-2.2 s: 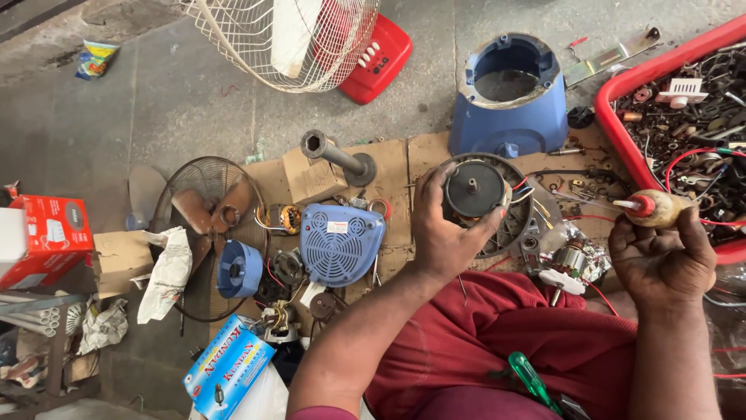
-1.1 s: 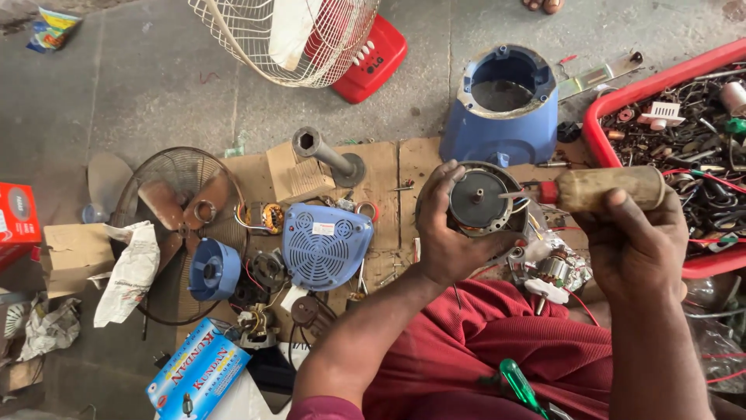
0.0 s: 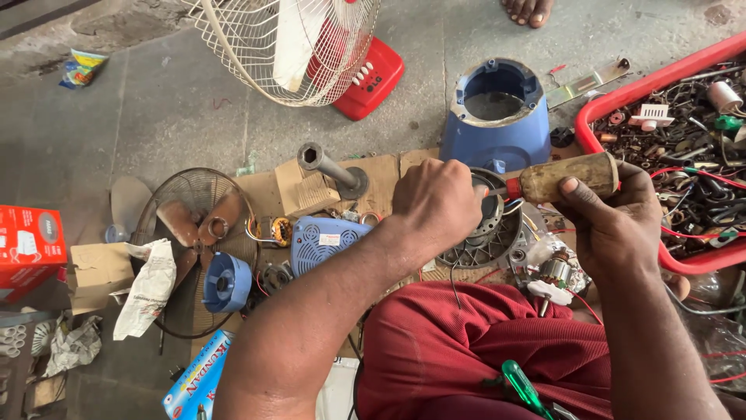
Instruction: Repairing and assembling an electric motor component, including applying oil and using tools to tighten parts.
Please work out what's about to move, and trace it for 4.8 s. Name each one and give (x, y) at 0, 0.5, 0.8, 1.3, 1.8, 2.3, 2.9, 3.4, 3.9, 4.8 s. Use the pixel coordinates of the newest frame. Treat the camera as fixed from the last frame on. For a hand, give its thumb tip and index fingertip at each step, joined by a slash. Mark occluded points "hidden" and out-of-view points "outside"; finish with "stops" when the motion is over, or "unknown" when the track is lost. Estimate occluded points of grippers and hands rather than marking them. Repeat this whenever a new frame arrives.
oil bottle with red cap: (564, 178) (559, 176) (557, 175) (559, 173) (557, 173) (554, 169) (548, 173) (551, 168) stops
left hand: (485, 192)/(462, 198) (462, 187)/(457, 191) (460, 183)/(453, 186) (477, 188)/(457, 197) (469, 189)/(460, 188) (475, 179)/(455, 188) (468, 176)/(445, 192) (463, 174)/(443, 189) (465, 182)/(448, 181) (468, 177)/(451, 185)
right hand: (573, 183)/(600, 162) (566, 179)/(593, 162) (565, 178)/(591, 162) (565, 177)/(594, 159) (564, 176)/(591, 158) (558, 173)/(584, 155) (552, 174)/(580, 154) (557, 173)/(585, 153) (557, 172)/(583, 153) (551, 169)/(579, 151)

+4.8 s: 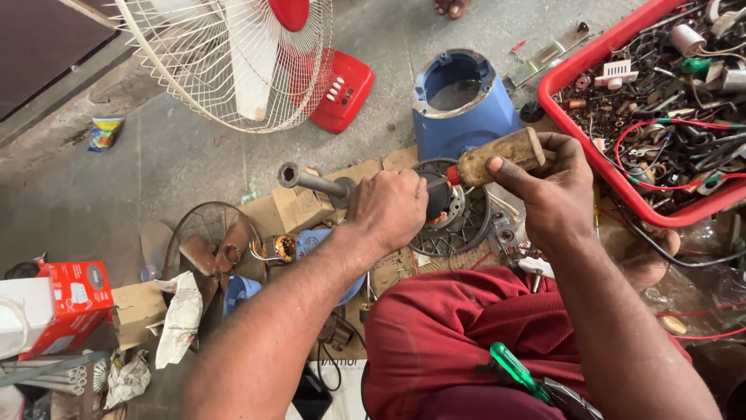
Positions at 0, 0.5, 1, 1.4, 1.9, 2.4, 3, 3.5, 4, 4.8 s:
oil bottle with red cap: (499, 157) (498, 154) (500, 157) (500, 152) (501, 154) (502, 152) (487, 156) (524, 164) (582, 202) (569, 216)
silver metal motor bracket: (505, 234) (505, 234) (505, 234) (505, 234) (505, 234) (505, 234) (505, 234) (505, 234) (501, 254) (494, 292)
left hand: (424, 182)/(412, 191) (417, 177)/(408, 193) (424, 178)/(413, 197) (422, 190)/(411, 200) (413, 194)/(412, 196) (394, 239)/(386, 208) (487, 333)/(490, 313) (504, 286)/(495, 276) (517, 241)/(520, 242) (502, 325)/(496, 318)
right hand: (498, 163)/(526, 140) (500, 160)/(529, 136) (500, 161)/(530, 135) (501, 157)/(529, 136) (502, 161)/(529, 136) (504, 160)/(534, 133) (498, 163)/(536, 129) (552, 168)/(555, 156) (614, 196)/(596, 200) (621, 227)/(605, 234)

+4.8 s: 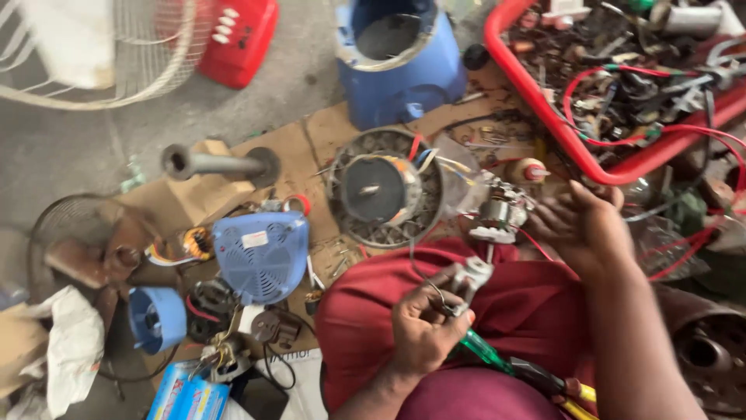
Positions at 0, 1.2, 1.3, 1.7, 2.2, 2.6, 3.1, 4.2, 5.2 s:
electric motor on round ribbed base: (379, 190) (389, 194) (385, 194) (376, 197) (363, 201) (361, 202) (363, 203) (369, 202) (394, 191)
silver metal motor bracket: (464, 286) (622, 241) (619, 221) (481, 176) (368, 189) (369, 188) (373, 192) (368, 192) (385, 183)
left hand: (465, 309)/(458, 302) (410, 218)/(372, 154) (419, 210)/(356, 157) (423, 212)/(339, 167) (411, 223)/(321, 170) (403, 224)/(312, 174) (401, 226)/(314, 171) (401, 229)/(325, 165) (360, 153)/(375, 150)
right hand: (576, 185)/(557, 192) (648, 282)/(635, 243) (640, 264)/(640, 236) (526, 219)/(526, 166) (427, 212)/(425, 162) (430, 215)/(431, 163) (431, 214)/(432, 162) (426, 223)/(426, 170) (429, 217)/(429, 166)

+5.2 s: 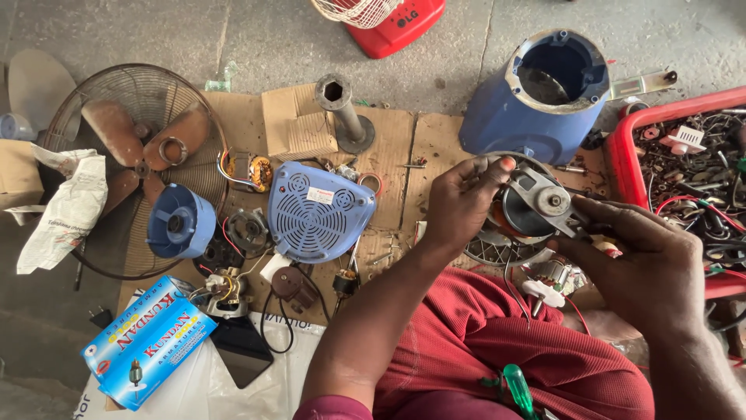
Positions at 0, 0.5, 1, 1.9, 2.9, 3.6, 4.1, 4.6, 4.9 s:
electric motor on round ribbed base: (521, 210) (527, 210) (527, 206) (529, 204) (531, 208) (547, 200) (551, 187) (546, 190) (538, 189)
silver metal motor bracket: (545, 198) (545, 201) (544, 199) (548, 198) (556, 196) (568, 189) (577, 160) (576, 165) (571, 164)
left hand: (507, 164)/(509, 167) (506, 170)/(495, 171) (506, 170)/(495, 182) (510, 160)/(499, 167) (525, 162)/(508, 189) (548, 224)/(522, 165) (568, 218)/(515, 160) (565, 219)/(511, 163) (559, 227)/(507, 168)
right hand: (560, 244)/(581, 200) (561, 243)/(579, 201) (585, 241)/(585, 229) (586, 235)/(584, 226) (564, 237)/(583, 202) (572, 230)/(594, 184) (615, 186)/(602, 171) (612, 185)/(592, 170) (608, 189)/(592, 172)

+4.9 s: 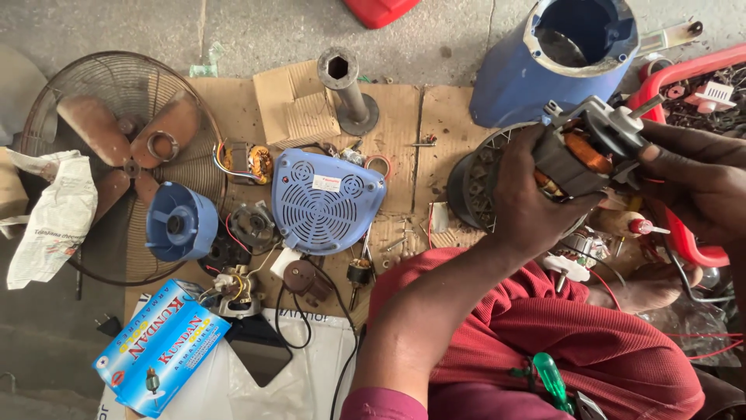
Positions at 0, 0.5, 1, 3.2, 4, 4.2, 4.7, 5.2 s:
electric motor on round ribbed base: (574, 154) (564, 163) (562, 166) (570, 175) (560, 175) (561, 177) (560, 157) (535, 159)
silver metal motor bracket: (613, 123) (601, 130) (584, 131) (577, 170) (572, 170) (571, 172) (558, 158) (530, 159)
yellow-handled pliers: (589, 407) (589, 407) (589, 407) (714, 328) (592, 229) (597, 230) (557, 229) (568, 238)
left hand: (601, 194)/(543, 132) (590, 201)/(531, 133) (587, 204)/(526, 133) (614, 216)/(550, 132) (616, 227)/(552, 136) (610, 225)/(546, 135) (603, 198)/(558, 132) (581, 215)/(518, 122)
right hand: (654, 148)/(631, 130) (620, 163)/(628, 132) (601, 149)/(611, 119) (737, 385)/(734, 337) (619, 265)/(626, 224) (638, 272)/(656, 222) (602, 251)/(601, 202) (632, 290)/(626, 232)

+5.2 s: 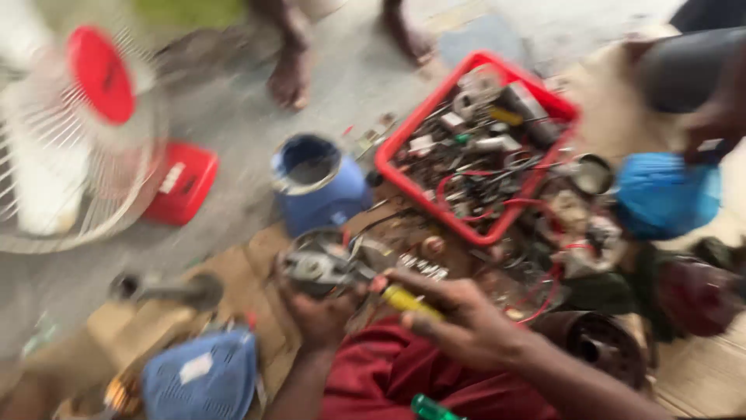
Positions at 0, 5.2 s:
electric motor on round ribbed base: (317, 264) (333, 267)
silver metal motor bracket: (314, 266) (340, 259)

